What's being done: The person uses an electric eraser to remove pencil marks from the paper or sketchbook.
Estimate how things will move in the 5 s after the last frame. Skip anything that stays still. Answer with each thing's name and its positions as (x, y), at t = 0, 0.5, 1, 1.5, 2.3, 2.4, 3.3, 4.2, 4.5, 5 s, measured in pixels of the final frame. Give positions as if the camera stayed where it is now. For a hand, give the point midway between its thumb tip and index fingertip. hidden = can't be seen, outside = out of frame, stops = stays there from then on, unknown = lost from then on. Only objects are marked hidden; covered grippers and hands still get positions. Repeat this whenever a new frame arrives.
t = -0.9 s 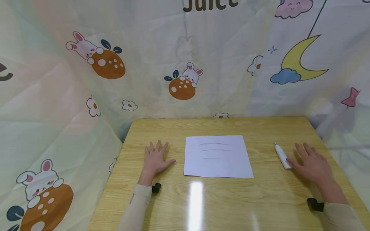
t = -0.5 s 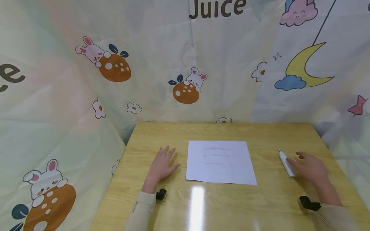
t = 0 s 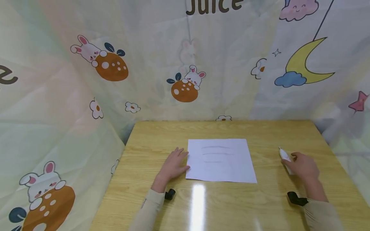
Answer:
white electric eraser: (286, 160) (285, 156) (280, 154) (266, 149) (254, 146) (254, 147) (244, 151) stops
left hand: (190, 161) (202, 164) (204, 166) stops
right hand: (291, 159) (288, 159) (283, 159) (266, 151) (255, 146) (253, 148) (244, 152) stops

